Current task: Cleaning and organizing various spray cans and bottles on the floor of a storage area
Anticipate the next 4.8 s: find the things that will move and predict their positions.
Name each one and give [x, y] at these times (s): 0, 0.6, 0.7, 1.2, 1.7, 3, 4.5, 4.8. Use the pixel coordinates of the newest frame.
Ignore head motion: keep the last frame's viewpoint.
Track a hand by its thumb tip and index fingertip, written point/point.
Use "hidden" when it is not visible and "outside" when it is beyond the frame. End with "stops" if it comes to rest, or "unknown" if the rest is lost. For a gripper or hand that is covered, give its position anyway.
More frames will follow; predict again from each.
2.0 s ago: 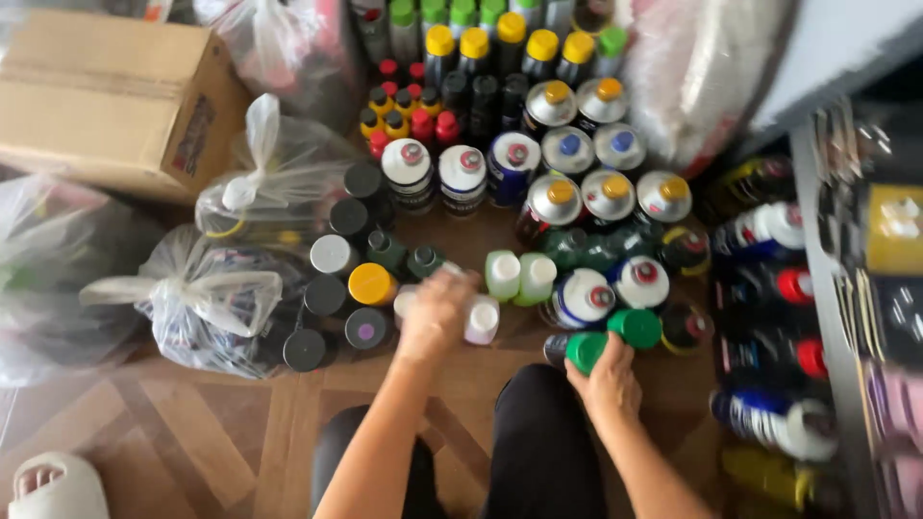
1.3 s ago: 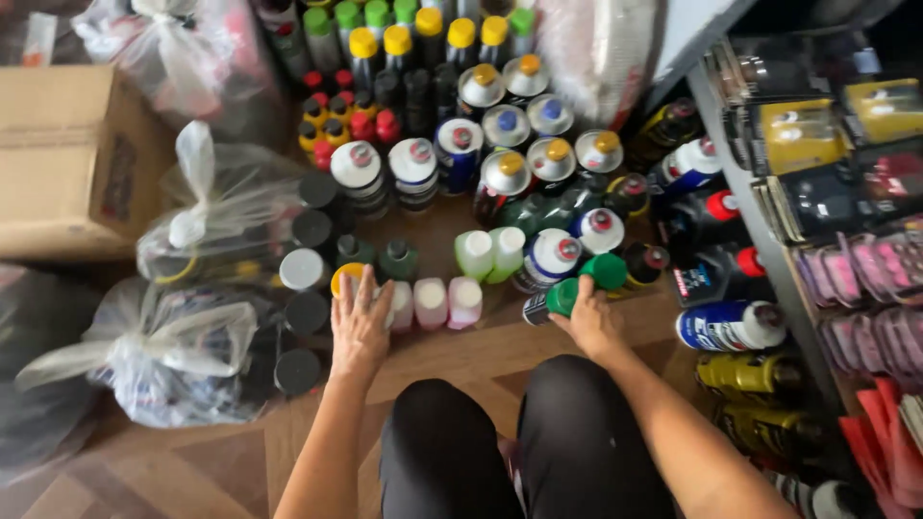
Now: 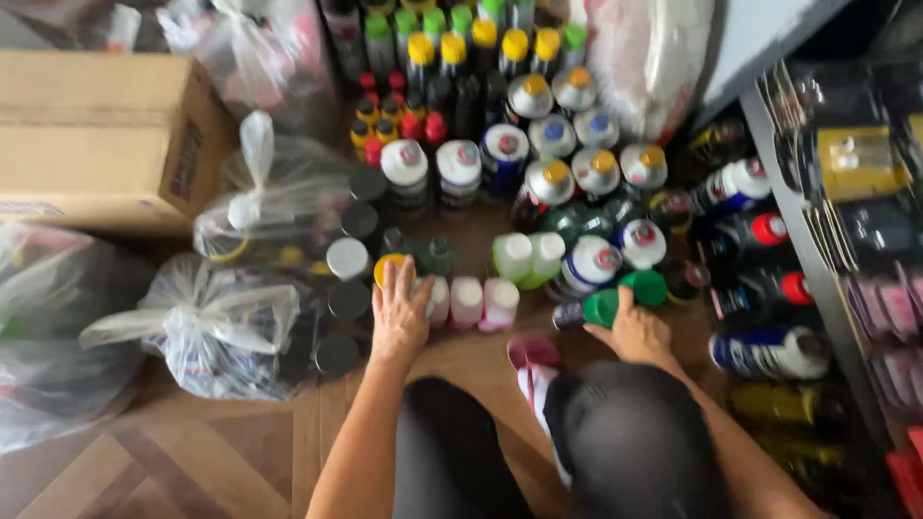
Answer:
left hand: [423, 311]/[430, 274] [427, 310]/[432, 271] [425, 311]/[431, 272] [423, 316]/[430, 276] [406, 311]/[409, 264] [392, 119]/[382, 131] [436, 174]/[431, 162] [431, 177]/[430, 155]
right hand: [586, 322]/[623, 291] [573, 301]/[571, 259] [572, 302]/[568, 262] [576, 286]/[561, 274] [556, 294]/[552, 271] [623, 261]/[612, 263] [563, 148]/[557, 120] [503, 160]/[502, 142]

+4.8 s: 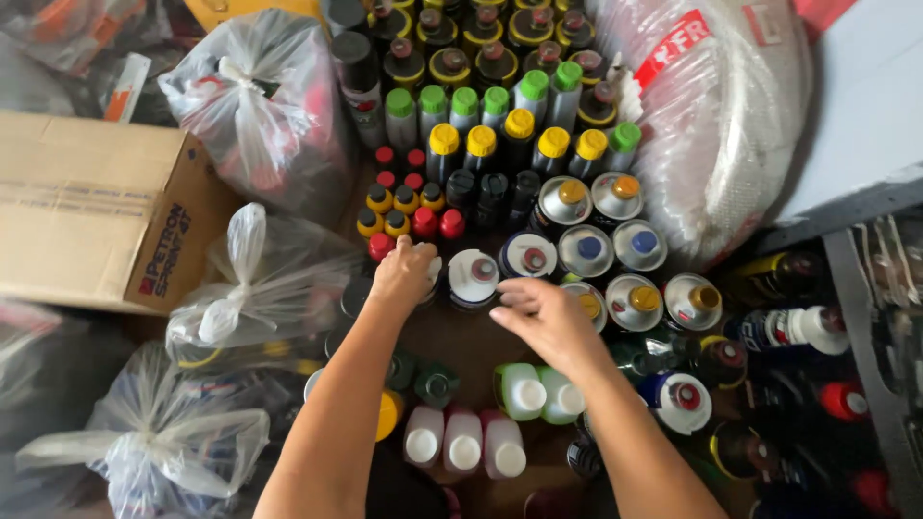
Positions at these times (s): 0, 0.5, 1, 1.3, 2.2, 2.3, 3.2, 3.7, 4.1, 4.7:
red and black Petron Sprint bottle: [381, 248] [415, 248] [464, 248] [511, 280] [495, 335] [487, 318] [538, 275] [485, 268] [476, 209] [488, 230]
white wiping cloth: hidden hidden [422, 247] [483, 287] [446, 301] [444, 293] [520, 285] [437, 270] hidden hidden
left hand: [427, 281]/[429, 256] [373, 245]/[362, 240] [437, 265]/[440, 227] [529, 282]/[486, 227] [484, 278]/[480, 261] [472, 264]/[467, 257] [553, 281]/[523, 238] [480, 261]/[453, 236] [474, 212]/[463, 192] [438, 208]/[439, 208]
right hand: [497, 316]/[501, 287] [521, 320]/[526, 288] [484, 345]/[517, 257] [539, 293]/[515, 285] [505, 359]/[476, 328] [498, 343]/[486, 309] [566, 284]/[531, 272] [514, 296]/[542, 252] [568, 258]/[578, 243] [617, 250]/[616, 243]

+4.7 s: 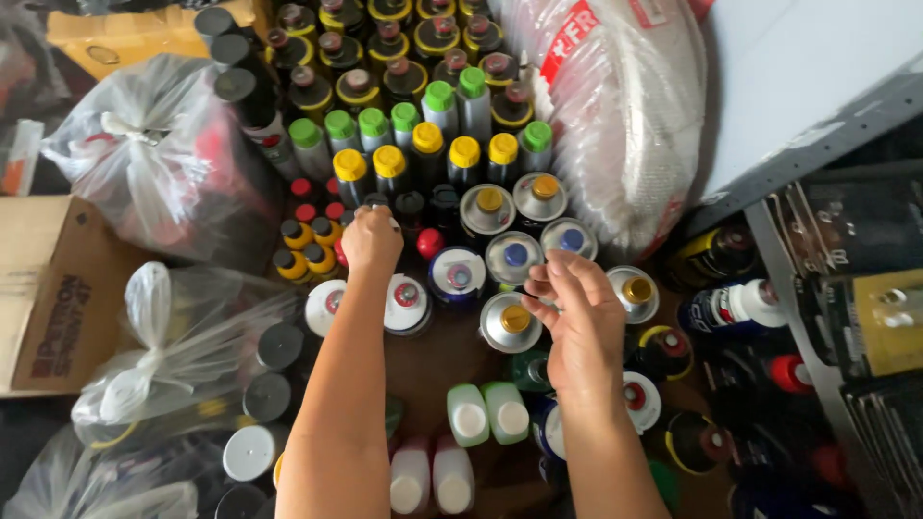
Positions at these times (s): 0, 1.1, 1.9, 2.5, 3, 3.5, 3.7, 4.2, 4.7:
red and black Petron Sprint bottle: hidden [438, 295] [515, 269] [408, 348] [450, 395] [589, 288] [586, 282] [435, 321] [397, 238]
white wiping cloth: hidden [395, 294] [497, 340] [335, 297] [393, 339] [538, 358] [529, 348] [376, 311] [393, 243]
left hand: [388, 221]/[390, 220] [437, 302]/[374, 225] [529, 356]/[466, 279] [368, 272]/[359, 260] [401, 328]/[454, 304] [562, 373]/[527, 285] [550, 361]/[520, 281] [427, 300]/[405, 273] [412, 242]/[387, 227]
right hand: [553, 262]/[554, 252] [472, 316]/[443, 316] [551, 305]/[511, 286] [424, 394]/[424, 330] [485, 382]/[434, 348] [621, 288]/[568, 268] [617, 300]/[581, 280] [434, 341]/[445, 293] [514, 280]/[515, 262]

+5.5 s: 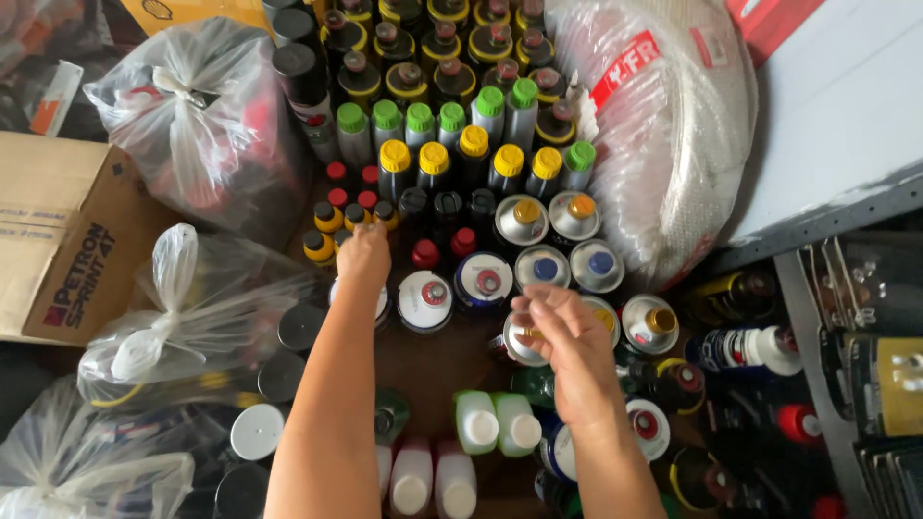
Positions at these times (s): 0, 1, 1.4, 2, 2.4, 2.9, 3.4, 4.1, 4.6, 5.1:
red and black Petron Sprint bottle: hidden [566, 295] [494, 347] [503, 312] [449, 359] [455, 383] [486, 352] [496, 319] [542, 328] [573, 311]
white wiping cloth: hidden [562, 351] [482, 285] [467, 316] [398, 291] [380, 290] [413, 313] [476, 326] [523, 334] [547, 336]
left hand: [381, 240]/[377, 231] [590, 386]/[569, 306] [498, 300]/[464, 232] [522, 335]/[463, 263] [453, 303]/[433, 268] [417, 294]/[433, 295] [461, 310]/[460, 295] [505, 345]/[482, 285] [546, 350]/[542, 296] [564, 378]/[571, 359]
right hand: [537, 308]/[528, 293] [551, 319]/[523, 299] [529, 333]/[492, 325] [539, 325]/[502, 310] [473, 361]/[450, 336] [493, 357]/[444, 370] [515, 340]/[493, 336] [529, 317]/[498, 310] [578, 303]/[540, 297] [599, 310]/[565, 314]

